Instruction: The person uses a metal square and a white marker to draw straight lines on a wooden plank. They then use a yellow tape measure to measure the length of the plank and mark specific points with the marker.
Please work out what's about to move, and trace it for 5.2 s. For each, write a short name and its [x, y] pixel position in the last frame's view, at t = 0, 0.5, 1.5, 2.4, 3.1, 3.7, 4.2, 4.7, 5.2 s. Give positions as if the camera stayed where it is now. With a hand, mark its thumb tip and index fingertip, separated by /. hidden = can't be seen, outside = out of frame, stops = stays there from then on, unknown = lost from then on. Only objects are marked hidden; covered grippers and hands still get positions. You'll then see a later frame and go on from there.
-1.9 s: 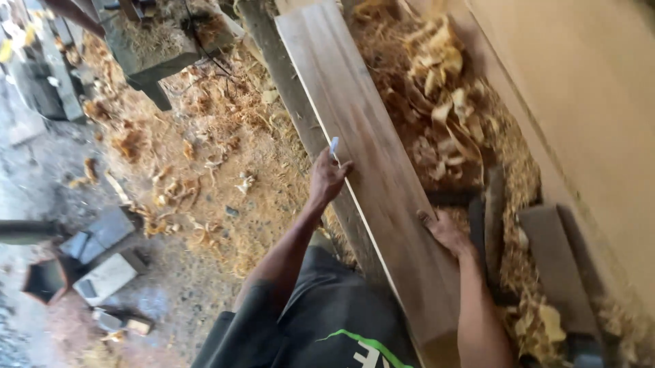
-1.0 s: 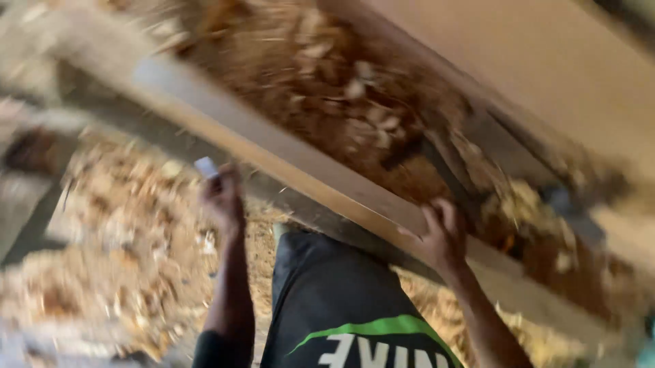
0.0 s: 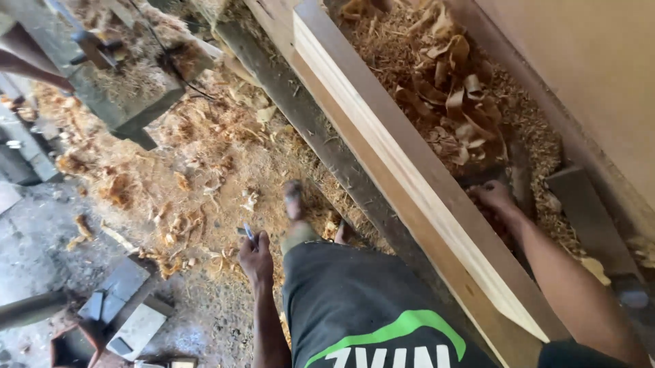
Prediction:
white marker pen: [250, 234] [227, 147] [194, 87] [287, 25] [288, 27] [288, 32] [301, 26] [310, 32] [310, 31]
metal try square: [486, 182] [474, 158] [434, 76] [384, 48] [379, 59] stops
left hand: [263, 234]/[265, 238] [236, 151]/[237, 155] [206, 86]/[212, 90] [291, 41]/[310, 37] [287, 24]/[306, 20] [295, 32]/[307, 24] [316, 32]/[321, 24] [327, 32]/[332, 33] [330, 31]/[334, 33]
right hand: [470, 187]/[471, 197] [463, 126]/[470, 143] [382, 109]/[407, 81] [353, 112]/[348, 73] [354, 111]/[346, 68] [353, 111]/[344, 64] [352, 111]/[345, 67] [350, 102]/[346, 70] [348, 107]/[346, 73]

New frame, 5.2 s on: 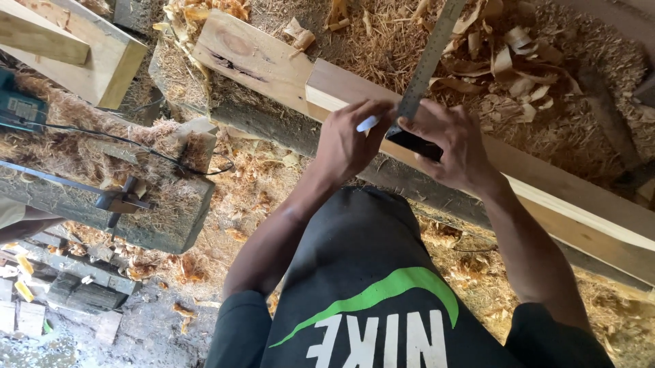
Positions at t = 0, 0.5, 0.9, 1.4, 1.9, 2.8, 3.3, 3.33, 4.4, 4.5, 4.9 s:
white marker pen: [369, 123] [368, 165] [492, 267] outside outside outside outside outside outside outside outside
metal try square: [421, 79] [472, 134] outside outside outside outside outside outside outside outside outside
left hand: [396, 115]/[399, 112] [391, 200]/[393, 176] [511, 274]/[525, 262] outside [654, 262]/outside [630, 250]/outside [647, 246]/outside [645, 246]/outside [627, 251]/[653, 245] [632, 254]/outside [623, 250]/[650, 245]
right hand: [420, 153]/[403, 122] [392, 204]/[409, 168] [521, 310]/[595, 296] outside outside outside outside outside outside outside outside

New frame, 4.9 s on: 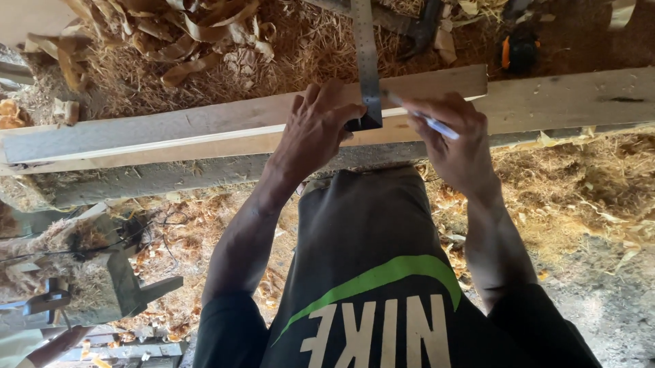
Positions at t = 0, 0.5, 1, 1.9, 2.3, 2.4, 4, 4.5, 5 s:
wooden plank: [256, 119] [256, 119] [256, 119] [256, 119] [256, 119] [256, 119] [270, 116] [257, 99] [233, 126]
white marker pen: [425, 118] [416, 99] [469, 128] [529, 81] [466, 134] [450, 131] [62, 211] [16, 162] [47, 129]
metal try square: [367, 65] [365, 67] [386, 69] [562, 75] [534, 91] stops
left hand: [348, 136]/[360, 117] [350, 136]/[361, 115] [375, 141]/[378, 121] [421, 165]/[425, 155] [456, 165]/[455, 132] [447, 151]/[455, 140] [89, 183]/[110, 187] [51, 138]/[67, 143] [88, 126]/[72, 142]
right hand: [414, 120]/[407, 108] [403, 97]/[396, 86] [452, 141]/[444, 154] [490, 85]/[500, 101] [448, 136]/[446, 140] [433, 143]/[438, 135] [495, 104]/[495, 106] [493, 87]/[498, 69] [419, 93]/[445, 94]

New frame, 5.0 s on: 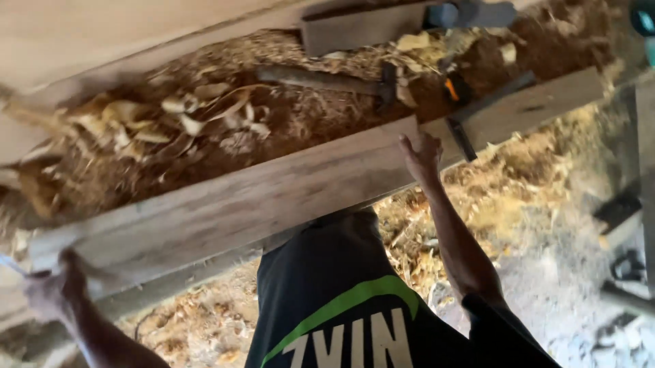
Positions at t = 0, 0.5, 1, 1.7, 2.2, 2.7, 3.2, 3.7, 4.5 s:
wooden plank: [235, 204] [265, 198] stops
white marker pen: [14, 267] [69, 316] [312, 163] [175, 167] [147, 198] [116, 232] [115, 226] [110, 224] [109, 225]
yellow tape measure: [455, 90] [451, 86] [409, 144] [421, 165] [423, 158] [441, 134] [439, 137] [436, 139] [428, 138]
left hand: [66, 249]/[45, 273] [80, 323]/[102, 288] [324, 187]/[317, 180] [213, 198]/[221, 189] [155, 230]/[154, 238] [162, 225]/[167, 245] [158, 224]/[133, 238] [150, 217]/[126, 234] [151, 214]/[137, 230]
right hand: [403, 137]/[420, 133] [453, 95]/[443, 82] [408, 156]/[401, 126] [413, 170]/[403, 166] [406, 154]/[428, 156] [429, 132]/[439, 137] [430, 132]/[435, 138] [428, 133]/[423, 134] [425, 134]/[427, 138]

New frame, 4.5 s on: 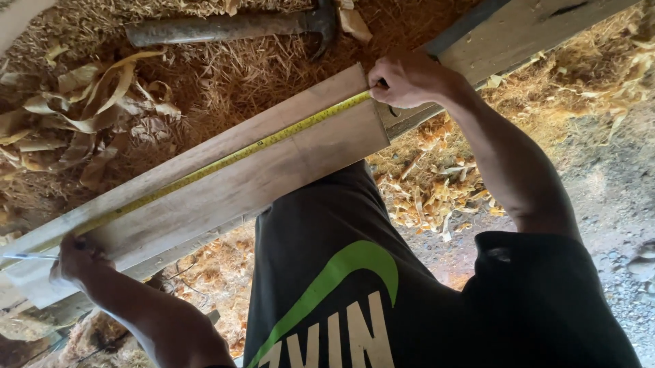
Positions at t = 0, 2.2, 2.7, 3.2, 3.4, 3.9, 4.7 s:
white marker pen: [31, 257] [117, 254] [127, 232] [107, 259] [115, 248] [102, 256] [119, 261]
yellow tape measure: [389, 90] [369, 110] [233, 174] [343, 127] [358, 115] [450, 67] hidden
left hand: [77, 233]/[68, 252] [112, 238]/[109, 230] [129, 224]/[120, 217] [105, 240]/[86, 238] [115, 234]/[101, 223] [106, 237]/[100, 225] [122, 237]/[122, 231]
right hand: [374, 92]/[380, 96] [407, 61]/[414, 54] unknown

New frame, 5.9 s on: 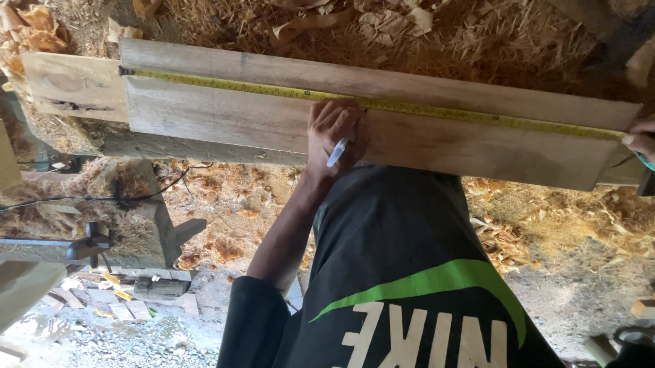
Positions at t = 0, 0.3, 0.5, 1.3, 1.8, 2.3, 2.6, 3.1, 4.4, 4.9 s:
white marker pen: [340, 149] [298, 155] [276, 192] [442, 136] [321, 168] [325, 195] [325, 176] [236, 118] hidden [447, 90]
yellow tape measure: hidden [650, 158] outside [442, 175] [292, 187] [207, 163] [184, 80] [184, 110] [87, 58] [137, 54]
left hand: [362, 118]/[361, 120] [328, 137]/[335, 143] [301, 171]/[320, 171] [452, 199]/[443, 159] [291, 183]/[304, 190] [224, 157]/[235, 158] [185, 87]/[190, 94] [183, 114]/[183, 113] [85, 45]/[94, 43] [90, 38]/[96, 48]

